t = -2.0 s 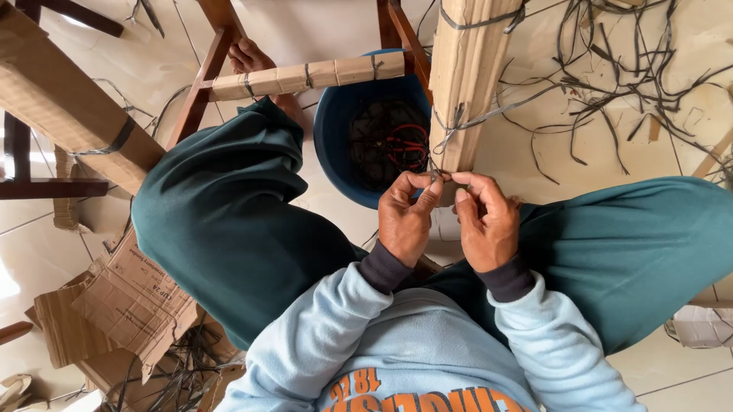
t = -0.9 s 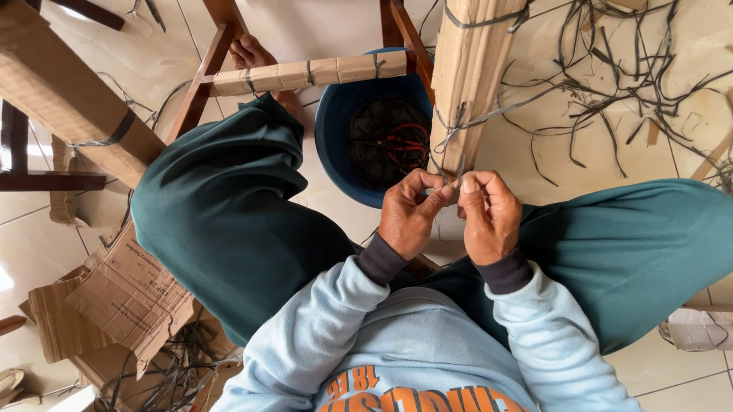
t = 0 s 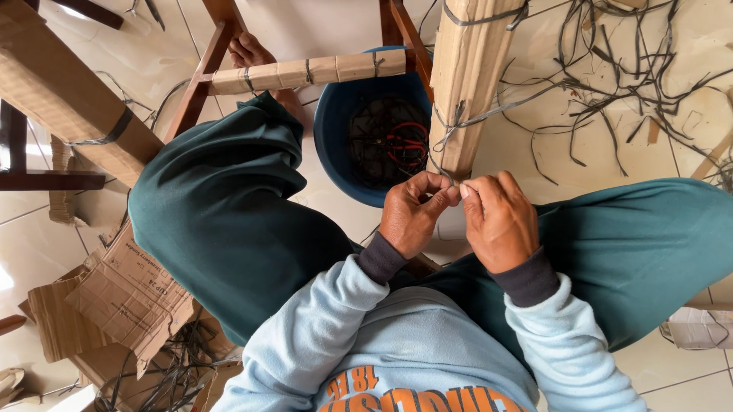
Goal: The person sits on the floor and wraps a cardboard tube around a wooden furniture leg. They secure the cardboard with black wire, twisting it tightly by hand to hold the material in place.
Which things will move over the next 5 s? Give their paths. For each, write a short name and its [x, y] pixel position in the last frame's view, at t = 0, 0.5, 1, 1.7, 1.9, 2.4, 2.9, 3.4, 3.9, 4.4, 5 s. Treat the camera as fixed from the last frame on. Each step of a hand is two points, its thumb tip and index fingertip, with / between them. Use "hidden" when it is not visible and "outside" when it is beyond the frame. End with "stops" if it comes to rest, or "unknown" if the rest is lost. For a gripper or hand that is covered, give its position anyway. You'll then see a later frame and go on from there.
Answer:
black tying wire: [455, 181] [465, 174] [449, 177] [441, 187] [440, 187] [445, 180] [449, 178] [449, 184] [448, 179] [432, 170] [429, 168]
left hand: [456, 185]/[455, 189] [448, 185]/[451, 190] [422, 174]/[424, 176] [421, 163]/[421, 174] [416, 156]/[417, 168] [409, 152]/[413, 166] [439, 178]/[448, 180] [442, 182]/[448, 179] [440, 178]/[444, 180] [433, 172]/[425, 164] [422, 178]/[418, 161]
right hand: [466, 185]/[469, 184] [507, 158]/[517, 170] [481, 189]/[477, 215] [479, 192]/[463, 215] [492, 192]/[474, 215] [486, 167]/[484, 190] [495, 194]/[487, 222] [476, 176]/[459, 181] [459, 174]/[461, 177] [443, 184]/[432, 173] [444, 182]/[435, 186]

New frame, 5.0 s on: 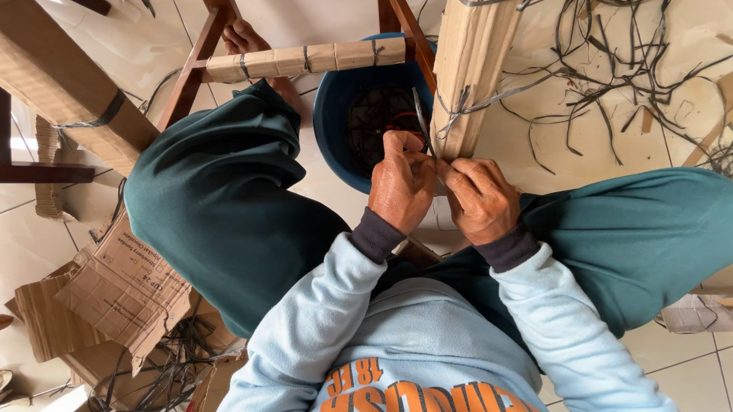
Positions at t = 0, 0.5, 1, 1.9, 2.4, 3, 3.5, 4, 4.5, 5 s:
black tying wire: [433, 153] [435, 158] [440, 163] [440, 167] [444, 163] [445, 164] [444, 169] [443, 168] [452, 168] [452, 168]
left hand: [425, 164]/[421, 146] [434, 176]/[418, 146] [430, 171]/[432, 139] [435, 168]/[443, 175] [416, 159]/[417, 160] [432, 161]/[433, 169] [435, 175]/[436, 184] [428, 163]/[430, 181] [332, 121]/[309, 104] [81, 58]/outside
right hand: [448, 168]/[439, 171] [441, 171]/[441, 171] [440, 169]/[450, 174] [445, 163]/[444, 169] [468, 159]/[475, 166] [460, 170]/[460, 183] [451, 181]/[452, 197] [456, 174]/[471, 186] [462, 111]/[507, 55] [454, 122]/[456, 80]

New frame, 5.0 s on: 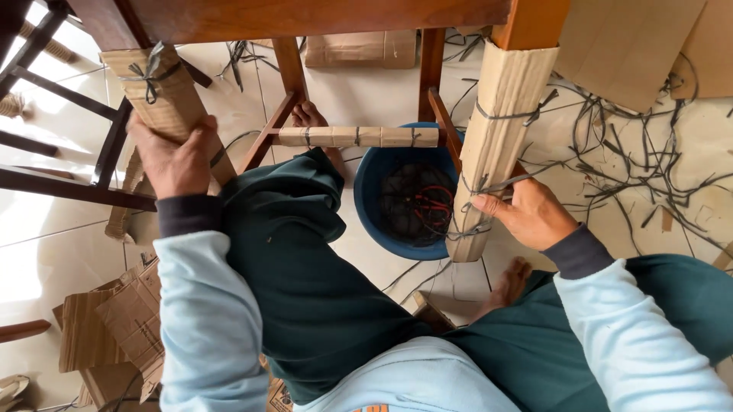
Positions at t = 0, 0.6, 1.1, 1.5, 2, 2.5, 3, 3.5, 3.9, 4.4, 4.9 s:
wooden chair with cardboard-wrapped legs: [356, 136] [360, 135] [360, 137] [359, 138] [362, 132] [358, 132] [357, 133] [366, 142] [386, 149] [377, 152] [343, 158]
blue plastic basin: [413, 192] [413, 192] [468, 201] [567, 188] [562, 173] stops
left hand: [208, 122]/[151, 99] [207, 120]/[165, 116] [210, 124]/[158, 113] [207, 125]/[149, 117] [205, 115]/[166, 123] [206, 116]/[166, 124] [210, 118]/[174, 111] [217, 119]/[178, 116] [242, 113]/[210, 122] [223, 107]/[194, 118] [148, 92]/[140, 129]
right hand: [474, 197]/[479, 165] [501, 182]/[510, 169] [532, 197]/[538, 185] [617, 208]/[656, 203] [524, 93]/[500, 60] [536, 50]/[484, 45] [550, 26]/[483, 75] [571, 33]/[523, 61] [630, 48]/[557, 65] [621, 66]/[533, 68] [561, 45]/[455, 93]

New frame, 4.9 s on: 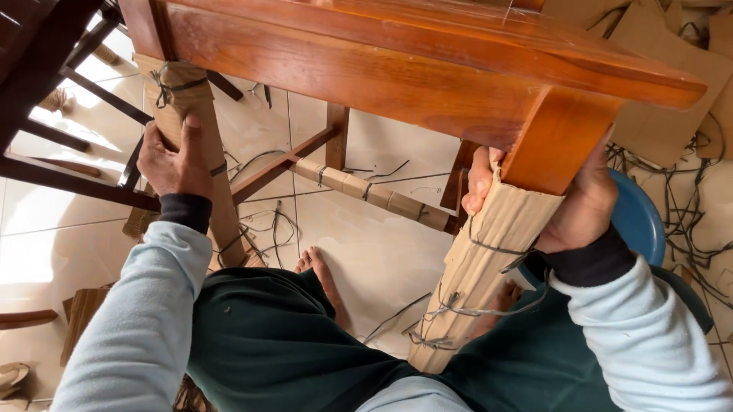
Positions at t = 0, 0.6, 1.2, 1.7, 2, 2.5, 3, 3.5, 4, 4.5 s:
wooden chair with cardboard-wrapped legs: [368, 191] [351, 173] [260, 182] [309, 221] [317, 222] [299, 223] [315, 222] [353, 231] [366, 224] [333, 209]
left hand: [193, 114]/[180, 146] [153, 116]/[169, 126] [87, 333]/[127, 166] [261, 272]/[133, 213] [227, 262]/[102, 213] [181, 252]/[74, 203] [205, 249]/[126, 208] [245, 234]/[196, 199] [251, 227]/[206, 192] [207, 200]/[141, 145]
right hand: [606, 133]/[495, 158] [417, 122]/[510, 15] [159, 134]/[146, 127] [473, 71]/[500, 37] [457, 118]/[454, 130] [429, 133]/[435, 135] [438, 138]/[444, 125] [484, 161]/[490, 171] [498, 154]/[498, 161] [455, 160]/[462, 162]

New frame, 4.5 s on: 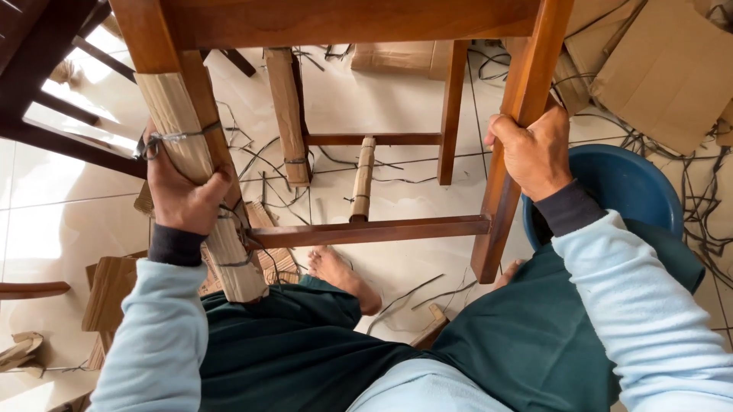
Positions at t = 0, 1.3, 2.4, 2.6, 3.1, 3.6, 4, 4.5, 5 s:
wooden chair with cardboard-wrapped legs: [363, 180] [362, 171] [361, 188] [370, 184] [393, 163] [399, 146] [399, 141] [403, 137] [403, 137]
left hand: [236, 168]/[173, 107] [240, 158]/[216, 168] [235, 195]/[214, 209] [245, 179]/[222, 192] [285, 159]/[266, 167] [292, 149]/[280, 157] [293, 136]/[277, 143] [249, 135]/[258, 126] [254, 143]/[252, 139]
right hand: [488, 134]/[495, 135] [478, 161]/[488, 156] [487, 182]/[494, 160] [497, 193]/[508, 176] [534, 159]/[543, 151] [548, 101]/[547, 103] [546, 84]/[550, 97] [546, 87]/[565, 97] [549, 84]/[546, 100]

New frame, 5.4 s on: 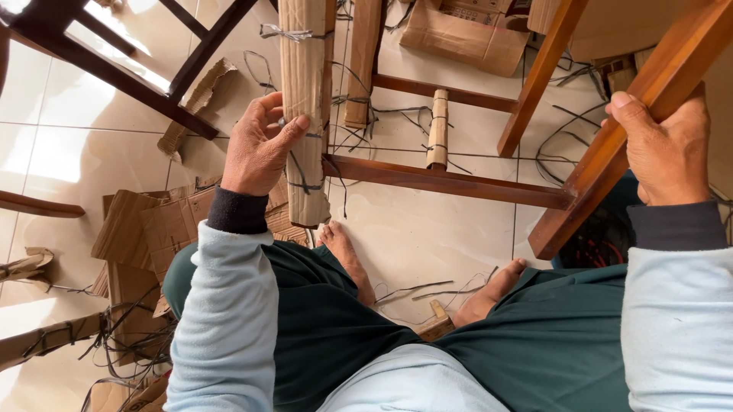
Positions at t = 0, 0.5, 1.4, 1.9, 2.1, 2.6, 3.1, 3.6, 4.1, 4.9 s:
wooden chair with cardboard-wrapped legs: [439, 129] [453, 119] stops
long torn cardboard strip: hidden hidden hidden outside outside outside outside outside outside [474, 174]
left hand: [305, 119]/[293, 99] [316, 114]/[267, 83] [455, 191]/[441, 171] [509, 197]/[497, 170] [521, 195]/[501, 167] [497, 171]/[500, 152] [496, 172]/[496, 157] [502, 193]/[509, 181] [567, 264]/[557, 192] [451, 199]/[453, 212]
right hand: [620, 97]/[625, 104] [731, 104]/outside outside [701, 368]/[700, 364] [639, 375]/[628, 364] outside outside outside outside [556, 212]/[558, 205]

